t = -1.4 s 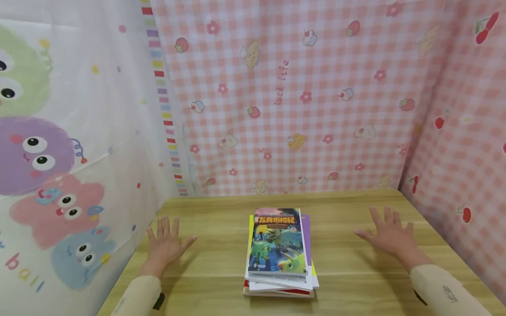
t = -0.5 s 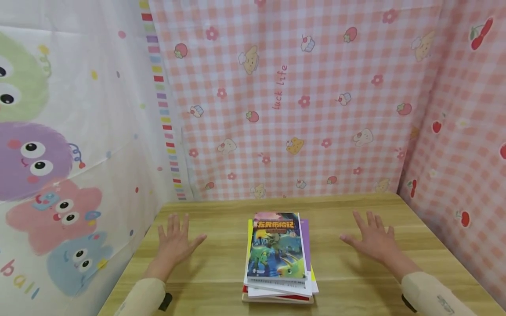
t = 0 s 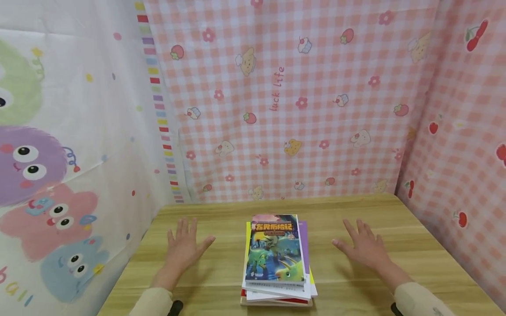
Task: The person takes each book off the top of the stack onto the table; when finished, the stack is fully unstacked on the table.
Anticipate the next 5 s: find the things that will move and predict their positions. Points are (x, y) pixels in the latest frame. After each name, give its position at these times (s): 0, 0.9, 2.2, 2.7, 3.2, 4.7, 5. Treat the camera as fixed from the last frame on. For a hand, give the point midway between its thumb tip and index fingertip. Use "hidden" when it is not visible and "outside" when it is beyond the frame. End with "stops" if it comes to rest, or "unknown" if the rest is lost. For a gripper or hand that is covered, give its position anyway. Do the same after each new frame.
dark green comic book: (274, 249) (274, 249) (274, 249) (274, 248) (274, 247) (259, 247) (241, 237)
left hand: (206, 223) (229, 230) (244, 247) (250, 251) (253, 256) (235, 252) (220, 244)
right hand: (334, 227) (314, 230) (302, 253) (302, 258) stops

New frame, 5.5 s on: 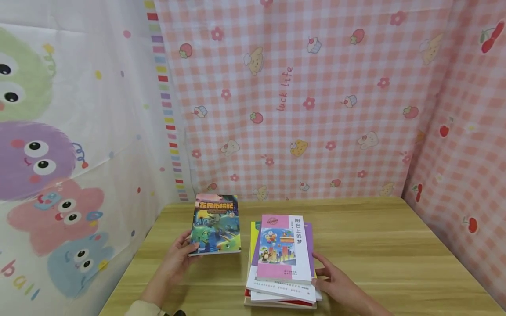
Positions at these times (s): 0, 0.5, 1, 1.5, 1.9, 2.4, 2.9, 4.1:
dark green comic book: (216, 224) (204, 222) (195, 229) (191, 229) stops
left hand: (198, 232) (188, 229) (180, 233) (173, 230) (169, 226) (173, 235) (177, 231) (244, 245)

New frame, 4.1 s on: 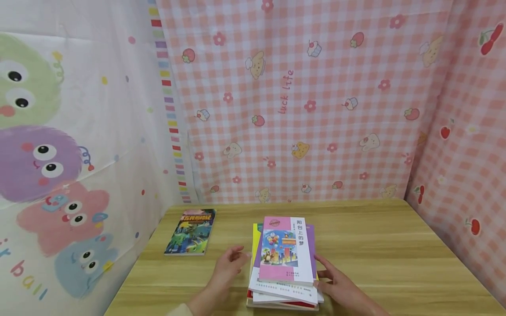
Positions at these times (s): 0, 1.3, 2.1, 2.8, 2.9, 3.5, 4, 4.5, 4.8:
pink and white book: (285, 248) (282, 248) (275, 251) (263, 247) (259, 243) (232, 218) (226, 214) (232, 225) (231, 225)
left hand: (246, 246) (255, 250) (254, 255) (240, 252) (237, 249) (216, 228) (212, 223) (218, 229) (217, 228)

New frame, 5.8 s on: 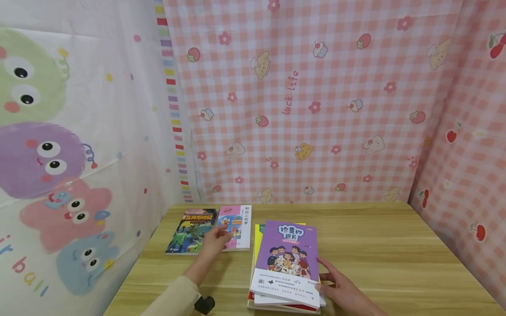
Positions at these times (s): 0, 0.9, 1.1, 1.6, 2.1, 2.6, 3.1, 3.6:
purple book with cartoon children: (287, 259) (287, 259) (284, 259) (281, 259) (275, 259) (264, 258) (242, 255) (217, 259)
left hand: (230, 227) (251, 254) (254, 257) (257, 262) (249, 262) (238, 261) (217, 258) (191, 263)

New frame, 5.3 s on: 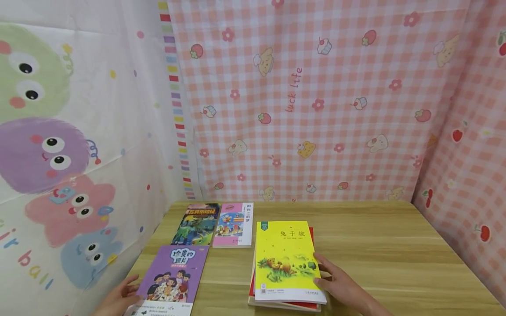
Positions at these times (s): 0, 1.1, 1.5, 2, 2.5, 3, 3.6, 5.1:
yellow book: (287, 259) (287, 259) (287, 259) (287, 259) (282, 259) (278, 260) (267, 262) (216, 277)
right hand: (309, 261) (310, 261) (310, 261) (310, 261) (307, 259) (307, 261) (306, 268) (299, 266)

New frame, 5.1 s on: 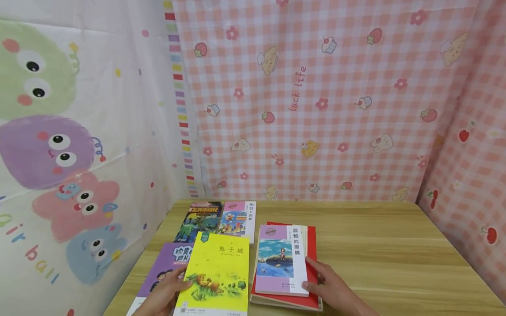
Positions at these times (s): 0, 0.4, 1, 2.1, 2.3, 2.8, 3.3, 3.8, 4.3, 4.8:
yellow book: (218, 275) (222, 281) (228, 280) stops
lavender book with blue sea picture: (281, 258) (281, 258) (281, 258) (281, 258) (281, 258) (281, 258) (281, 258) (290, 257) (293, 256) (297, 255)
left hand: (195, 266) (200, 278) (204, 277) (207, 271) (208, 265) (224, 253) (250, 252) (265, 260) (273, 259) (271, 262)
right hand: (301, 265) (302, 266) (306, 265) (310, 263) (310, 264) (311, 263) (312, 261) (312, 261) (313, 259) (316, 265)

